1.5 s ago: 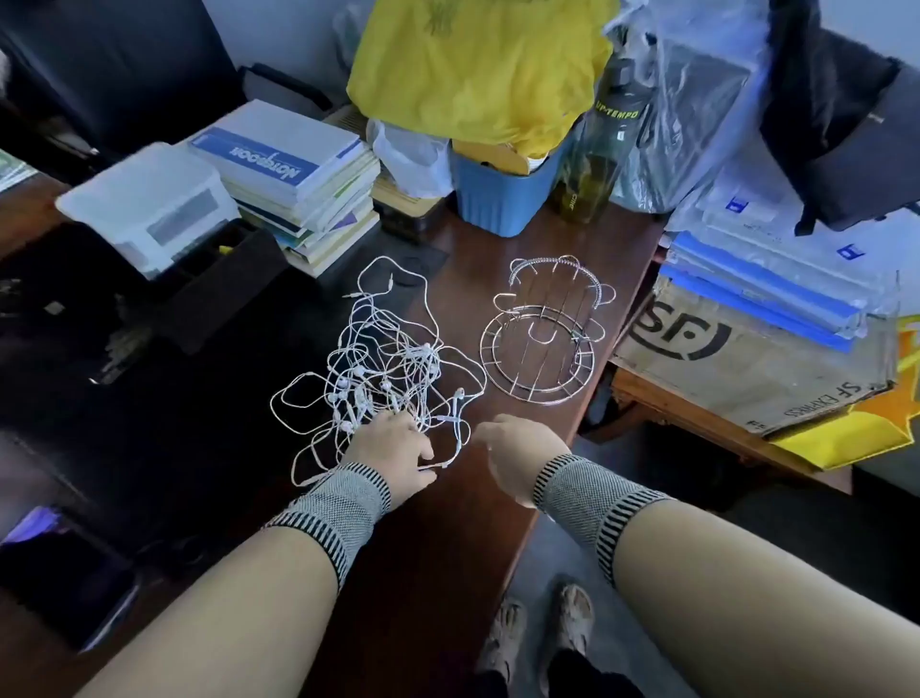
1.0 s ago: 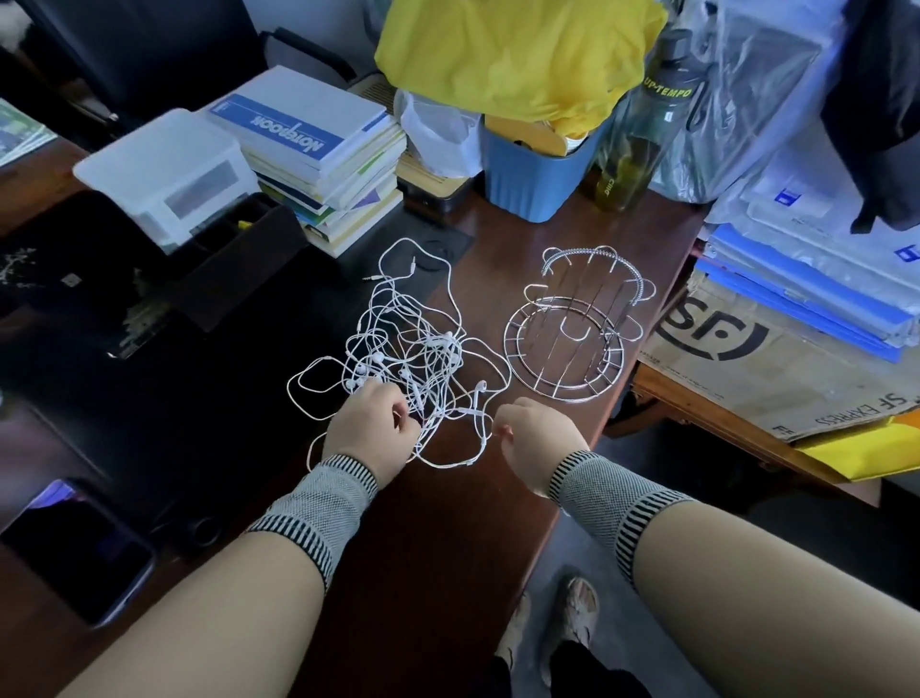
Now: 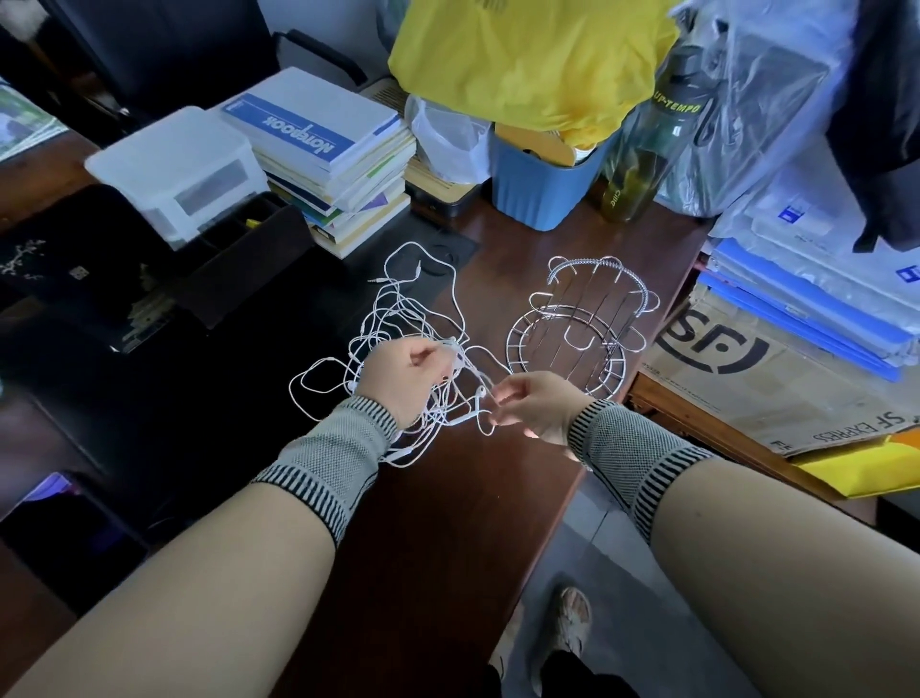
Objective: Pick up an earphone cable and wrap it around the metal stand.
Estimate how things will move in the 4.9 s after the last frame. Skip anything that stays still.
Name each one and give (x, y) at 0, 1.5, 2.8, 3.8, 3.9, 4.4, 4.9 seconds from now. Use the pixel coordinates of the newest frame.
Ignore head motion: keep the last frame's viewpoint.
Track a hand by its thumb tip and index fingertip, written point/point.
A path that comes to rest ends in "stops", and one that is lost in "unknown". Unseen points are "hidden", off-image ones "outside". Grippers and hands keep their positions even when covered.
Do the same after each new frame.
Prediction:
white earphone cable: (471, 374) (500, 327) (471, 312) (524, 339) (537, 341) (614, 368) (609, 403)
left hand: (451, 349)/(456, 362) (485, 353)/(478, 370) (464, 254)/(474, 258) (435, 302)/(420, 311) (512, 301)/(509, 280) (596, 340)/(583, 371) (586, 397)/(580, 421)
right hand: (487, 419)/(481, 405) (503, 341)/(524, 286) (469, 356)/(458, 327) (568, 325)/(579, 342) (563, 329)/(565, 341) (614, 356)/(621, 363) (618, 394)/(632, 405)

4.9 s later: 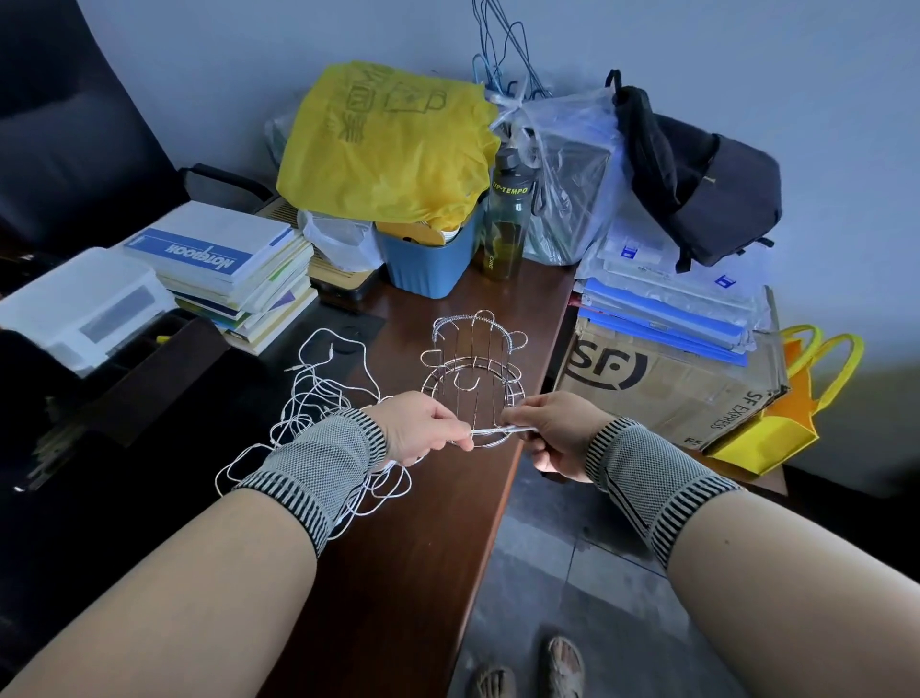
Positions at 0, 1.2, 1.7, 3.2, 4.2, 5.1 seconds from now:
white earphone cable: (490, 430) (411, 393) (466, 365) (446, 405) (448, 404) (465, 377)
metal wire stand: (474, 379) (472, 380) (478, 379) (494, 343) stops
left hand: (470, 429)/(470, 451) (424, 364)/(428, 383) (461, 348)/(468, 361) (442, 388)/(445, 407) (457, 394)/(457, 408) (451, 417)/(449, 434)
right hand: (498, 421)/(507, 427) (484, 319)/(481, 321) (506, 324)/(508, 313) (449, 406)/(444, 409) (467, 366)/(468, 381) (435, 395)/(433, 408)

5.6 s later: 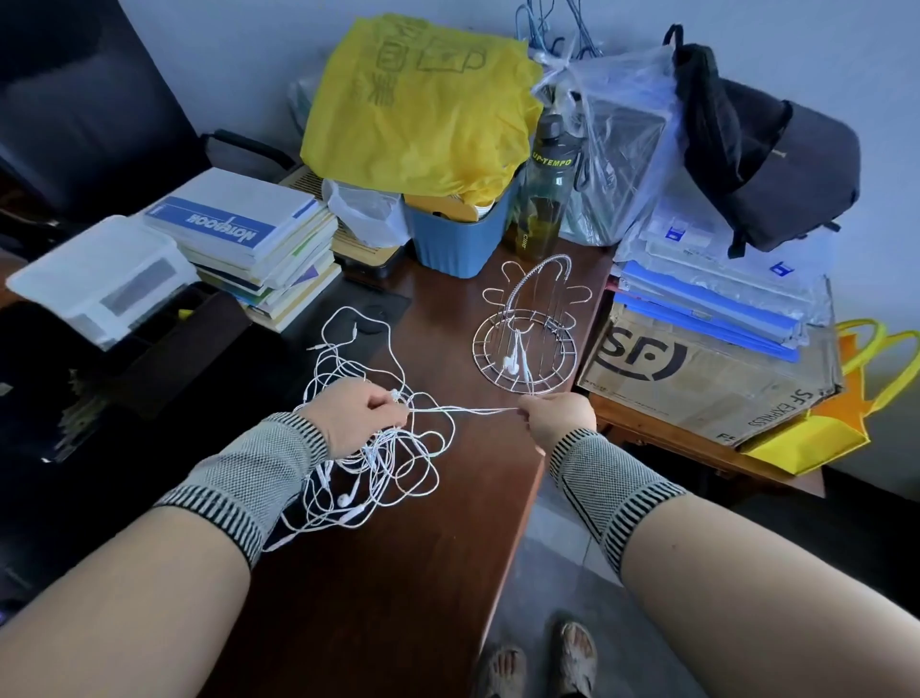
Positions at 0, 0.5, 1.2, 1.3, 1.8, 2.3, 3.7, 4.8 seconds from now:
white earphone cable: (496, 410) (522, 398) (485, 397) (484, 430) (466, 445) (488, 504) (548, 395) (519, 351)
left hand: (410, 409)/(386, 432) (473, 435)/(465, 447) (478, 431)/(470, 443) (464, 422)/(456, 435) (444, 425)/(434, 438) (407, 411)/(397, 427) (476, 360)/(480, 345) (527, 345)/(530, 339)
right hand: (523, 402)/(515, 419) (465, 419)/(465, 419) (468, 448)/(450, 437) (479, 441)/(475, 459) (466, 453)/(464, 412) (481, 469)/(497, 425) (532, 388)/(558, 364) (515, 360)/(522, 377)

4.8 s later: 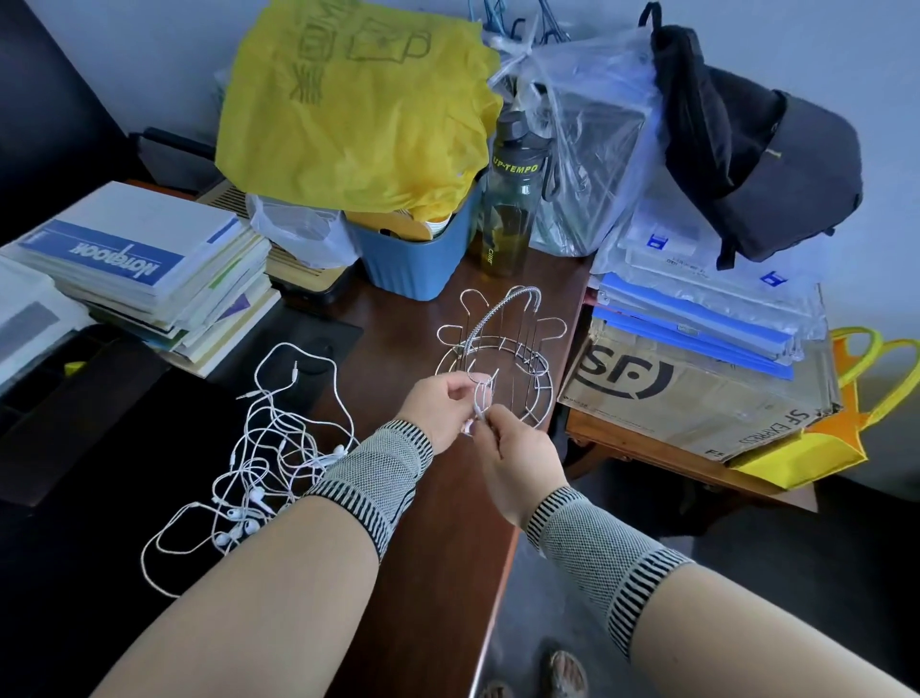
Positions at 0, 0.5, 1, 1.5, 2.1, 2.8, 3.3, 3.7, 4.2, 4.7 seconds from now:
white earphone cable: (482, 403) (475, 403) (494, 398) (499, 422) (504, 586) (471, 637) (469, 611) (472, 570) (475, 561) (465, 569)
metal wire stand: (499, 360) (499, 360) (501, 364) (487, 408) stops
left hand: (492, 391)/(495, 386) (486, 383)/(488, 383) (471, 375)/(467, 355) (474, 410)/(464, 404) (466, 599)/(442, 534) (453, 622)/(503, 630) (485, 614)/(492, 630) (451, 578)/(448, 579) (457, 562)/(461, 545) (464, 567)/(460, 550)
right hand: (476, 417)/(484, 440) (472, 424)/(486, 446) (503, 414)/(499, 400) (506, 441)/(494, 433) (529, 606)/(531, 635) (452, 693)/outside (503, 623)/(485, 647) (543, 581)/(526, 606) (553, 574)/(537, 580) (478, 555)/(484, 579)

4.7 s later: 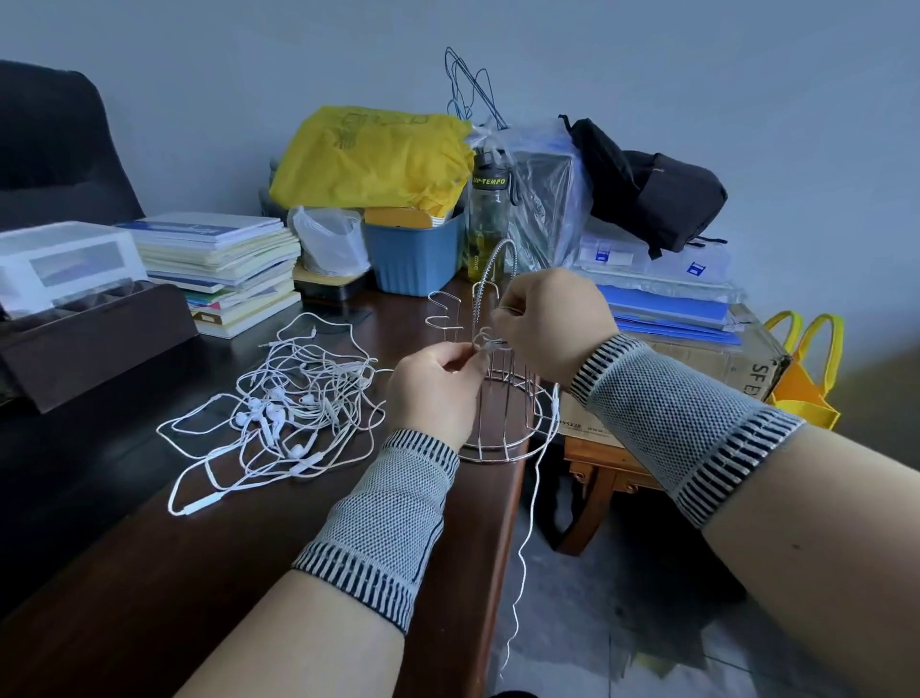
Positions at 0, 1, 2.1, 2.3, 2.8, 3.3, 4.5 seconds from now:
white earphone cable: (489, 343) (494, 348) (495, 358) (498, 357) (501, 357) (495, 352) (499, 349)
left hand: (488, 342)/(482, 348) (495, 357)/(492, 353) (497, 361)/(498, 357) (504, 342)/(503, 350) (498, 345)/(497, 334) (494, 337)/(493, 340) (486, 348)/(489, 340)
right hand: (500, 306)/(507, 325) (469, 318)/(504, 336) (484, 323)/(476, 334) (486, 320)/(479, 334) (484, 323)/(480, 337) (495, 310)/(486, 329) (503, 369)/(501, 373)

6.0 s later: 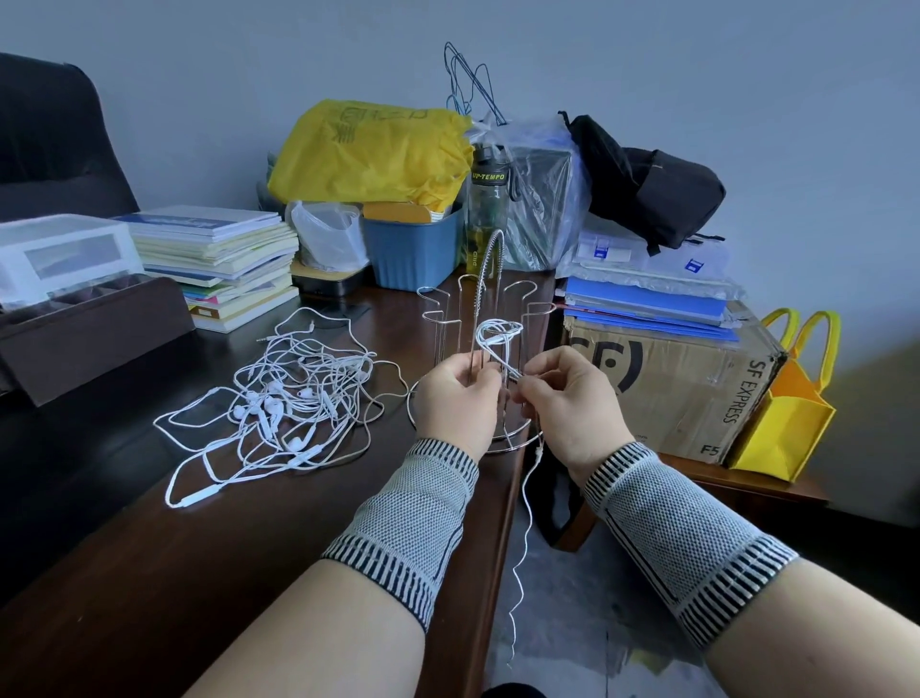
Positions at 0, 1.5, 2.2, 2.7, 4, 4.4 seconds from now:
left hand: (494, 365)/(503, 367) (488, 299)/(467, 308) (451, 336)/(466, 375) (464, 344)/(480, 376) (471, 332)/(484, 360) (474, 345)/(495, 368)
right hand: (523, 380)/(523, 377) (523, 327)/(519, 353) (508, 337)/(504, 347) (514, 357)/(509, 361) (511, 342)/(513, 353) (502, 346)/(505, 359)

